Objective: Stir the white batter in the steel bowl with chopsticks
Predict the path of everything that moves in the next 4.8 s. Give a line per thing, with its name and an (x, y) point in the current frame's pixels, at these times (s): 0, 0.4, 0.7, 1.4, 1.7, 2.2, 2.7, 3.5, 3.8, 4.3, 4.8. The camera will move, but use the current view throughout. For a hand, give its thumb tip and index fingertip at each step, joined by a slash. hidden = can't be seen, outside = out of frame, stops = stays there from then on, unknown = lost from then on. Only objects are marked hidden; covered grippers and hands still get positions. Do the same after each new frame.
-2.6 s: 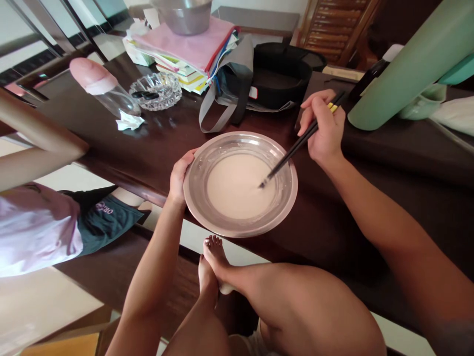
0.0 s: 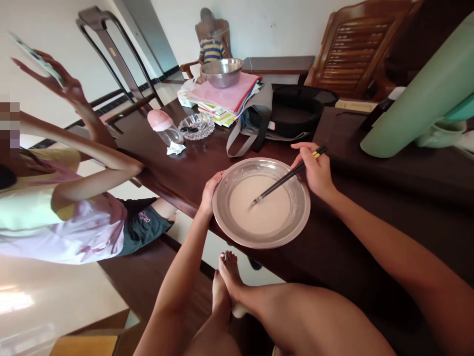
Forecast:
pair of black chopsticks: (289, 175) (299, 171) (296, 169) (298, 174) (299, 174) (289, 177) (302, 175) (290, 180) (291, 179) (295, 169) (294, 178)

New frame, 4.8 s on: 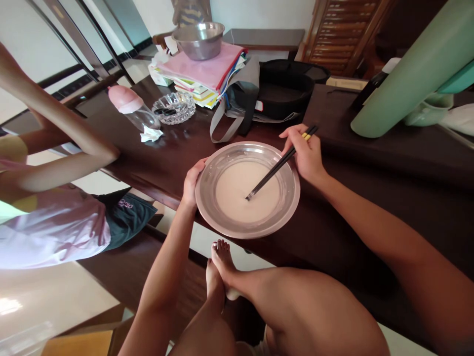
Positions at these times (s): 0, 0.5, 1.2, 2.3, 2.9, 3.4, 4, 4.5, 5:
pair of black chopsticks: (282, 162) (285, 153) (289, 153) (286, 161) (290, 156) (281, 155) (279, 164) (288, 151) (279, 166)

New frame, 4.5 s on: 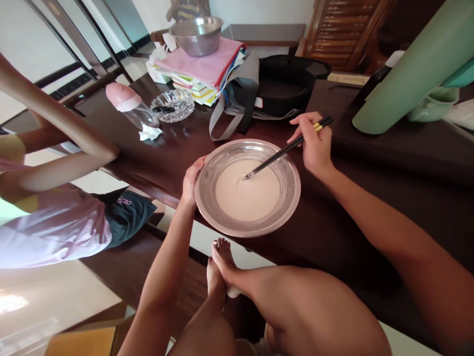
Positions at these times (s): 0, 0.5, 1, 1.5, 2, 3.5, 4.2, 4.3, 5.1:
pair of black chopsticks: (288, 148) (279, 164) (287, 152) (278, 166) (288, 153) (279, 161) (275, 165) (276, 158) (291, 158)
right hand: (299, 121)/(287, 128) (293, 124)/(281, 133) (295, 123)/(285, 130) (290, 127)/(281, 134) (296, 122)/(287, 123) (296, 122)/(289, 135) (293, 125)/(286, 143) (292, 127)/(285, 142) (298, 121)/(290, 138)

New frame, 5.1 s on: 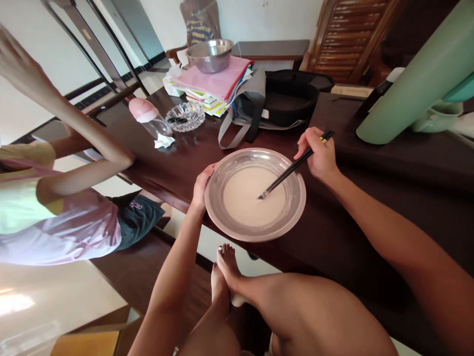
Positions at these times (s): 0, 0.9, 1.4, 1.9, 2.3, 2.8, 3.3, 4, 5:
pair of black chopsticks: (296, 165) (289, 162) (287, 171) (287, 165) (291, 170) (282, 167) (287, 173) (281, 174) (282, 170)
right hand: (303, 131)/(295, 147) (304, 131)/(294, 145) (298, 135)/(292, 149) (298, 136)/(291, 148) (298, 135)/(292, 149) (296, 137)/(289, 150) stops

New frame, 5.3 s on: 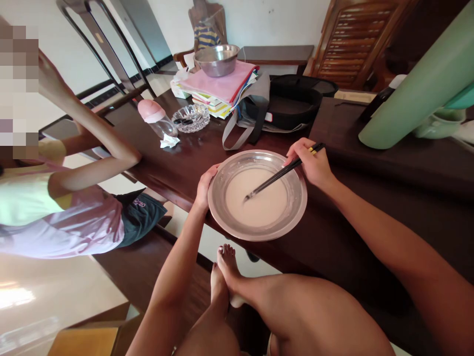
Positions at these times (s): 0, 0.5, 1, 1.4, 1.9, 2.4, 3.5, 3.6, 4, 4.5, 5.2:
pair of black chopsticks: (284, 171) (295, 172) (287, 166) (297, 167) (285, 176) (292, 167) (288, 176) (285, 170) (291, 166) (286, 177) (283, 176)

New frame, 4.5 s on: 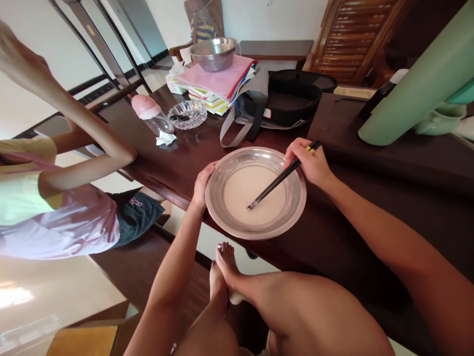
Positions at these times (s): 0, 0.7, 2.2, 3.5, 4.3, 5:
pair of black chopsticks: (284, 174) (282, 173) (292, 162) (293, 161) (285, 172) (282, 173)

